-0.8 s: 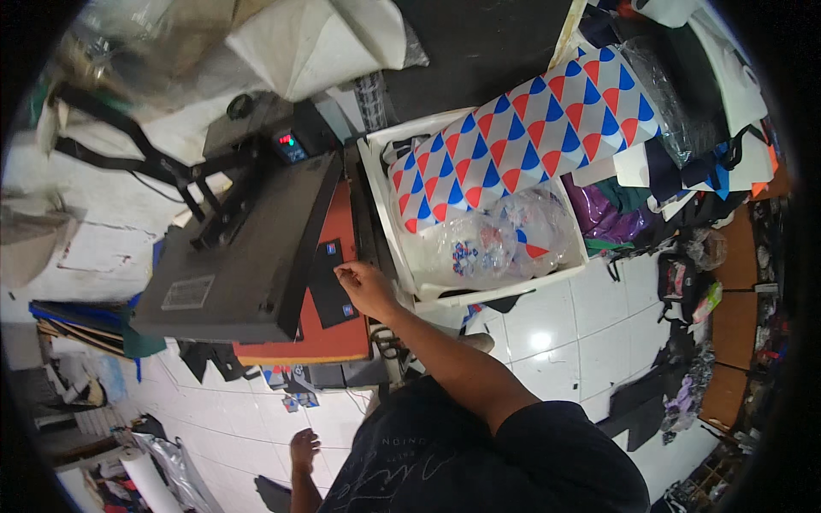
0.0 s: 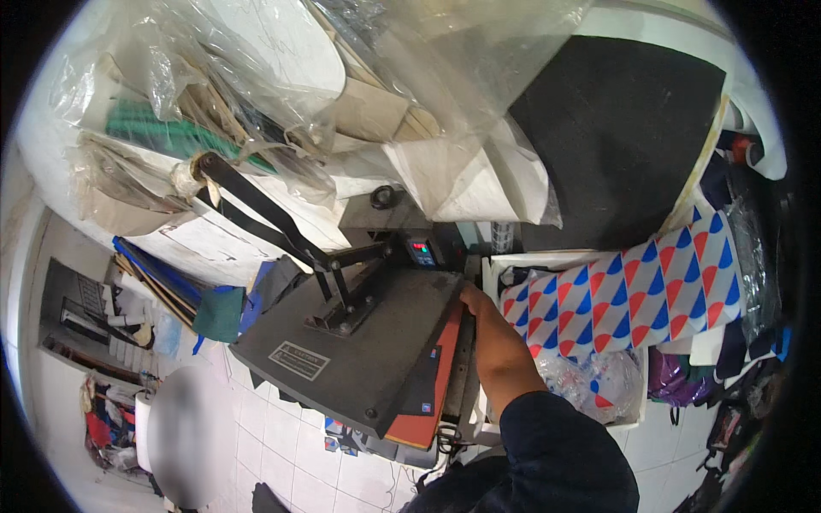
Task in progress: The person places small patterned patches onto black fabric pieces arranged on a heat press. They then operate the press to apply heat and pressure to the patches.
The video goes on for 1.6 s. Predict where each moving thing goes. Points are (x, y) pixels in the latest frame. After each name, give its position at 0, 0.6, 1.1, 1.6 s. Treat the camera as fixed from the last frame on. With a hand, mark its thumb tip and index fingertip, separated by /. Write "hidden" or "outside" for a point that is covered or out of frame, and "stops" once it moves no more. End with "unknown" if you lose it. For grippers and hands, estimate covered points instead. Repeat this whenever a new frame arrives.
left hand: (367, 496)/(372, 497) (365, 484)/(370, 488) (364, 483)/(369, 488) outside
right hand: (457, 291)/(457, 292) (443, 274)/(444, 276) (451, 299)/(453, 299) (473, 293)/(470, 288)

